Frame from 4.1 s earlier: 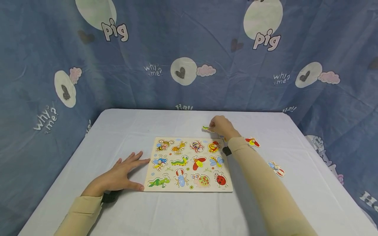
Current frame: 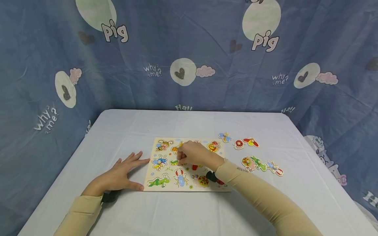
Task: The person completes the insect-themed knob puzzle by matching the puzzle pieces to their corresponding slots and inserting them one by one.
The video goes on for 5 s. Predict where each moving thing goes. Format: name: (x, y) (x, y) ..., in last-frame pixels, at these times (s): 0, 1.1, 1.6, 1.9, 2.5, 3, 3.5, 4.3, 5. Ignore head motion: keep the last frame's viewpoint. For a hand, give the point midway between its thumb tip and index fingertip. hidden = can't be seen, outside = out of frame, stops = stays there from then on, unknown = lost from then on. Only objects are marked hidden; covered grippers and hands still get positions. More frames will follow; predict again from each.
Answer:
red-winged firefly puzzle piece: (250, 142) (250, 142) (250, 142) (250, 142) (250, 142) (251, 142) (251, 142) (250, 140) (239, 138)
right hand: (173, 162) (182, 157) (199, 144) (211, 139) (233, 132) (244, 138) (246, 143) (246, 141) (235, 138)

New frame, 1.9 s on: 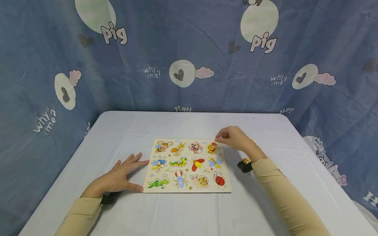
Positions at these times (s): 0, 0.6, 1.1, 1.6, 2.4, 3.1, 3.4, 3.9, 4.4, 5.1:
red-winged firefly puzzle piece: (249, 143) (249, 143) (250, 142) (250, 142) (249, 141) (238, 138) (233, 140) (222, 145) (210, 151) (199, 162)
right hand: (210, 140) (232, 133) (243, 139) (245, 143) (245, 142) (234, 139) (228, 141) (218, 146) (207, 151) (196, 160)

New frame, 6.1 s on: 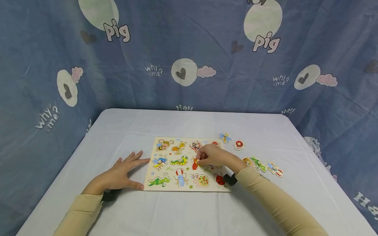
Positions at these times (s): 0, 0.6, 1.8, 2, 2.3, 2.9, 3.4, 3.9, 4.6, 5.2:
right hand: (192, 163) (193, 162) (217, 135) (218, 136) (219, 136) (221, 135) (224, 137) (224, 137) (225, 137) (224, 141)

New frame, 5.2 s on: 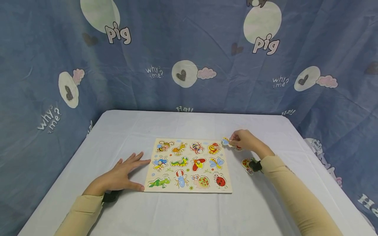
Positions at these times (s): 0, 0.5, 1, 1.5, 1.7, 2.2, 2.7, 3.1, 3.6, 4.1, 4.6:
blue-winged dragonfly puzzle piece: (227, 142) (225, 147) (223, 150) (221, 155) (220, 156) (217, 160) (215, 162) stops
right hand: (225, 142) (223, 146) (221, 150) (219, 155) (218, 157) (215, 160) (213, 163) stops

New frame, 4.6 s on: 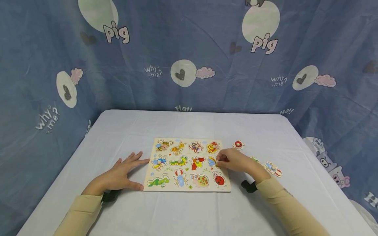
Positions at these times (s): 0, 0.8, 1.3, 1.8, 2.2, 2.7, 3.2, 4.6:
green grasshopper puzzle piece: (255, 159) (255, 159) (255, 159) (257, 163) (257, 163) (257, 162) (258, 161) (216, 151)
right hand: (212, 163) (246, 156) (252, 163) (253, 165) (252, 164) (252, 163) (253, 161) (214, 152)

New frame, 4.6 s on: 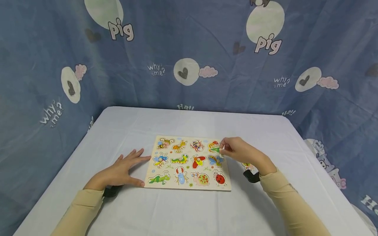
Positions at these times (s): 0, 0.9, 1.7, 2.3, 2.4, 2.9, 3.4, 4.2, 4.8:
green grasshopper puzzle piece: (217, 150) (183, 159) (161, 174) (157, 179) stops
right hand: (215, 151) (182, 160) (161, 172) (154, 177) (154, 177) (155, 176) (154, 178) (172, 166) (195, 162)

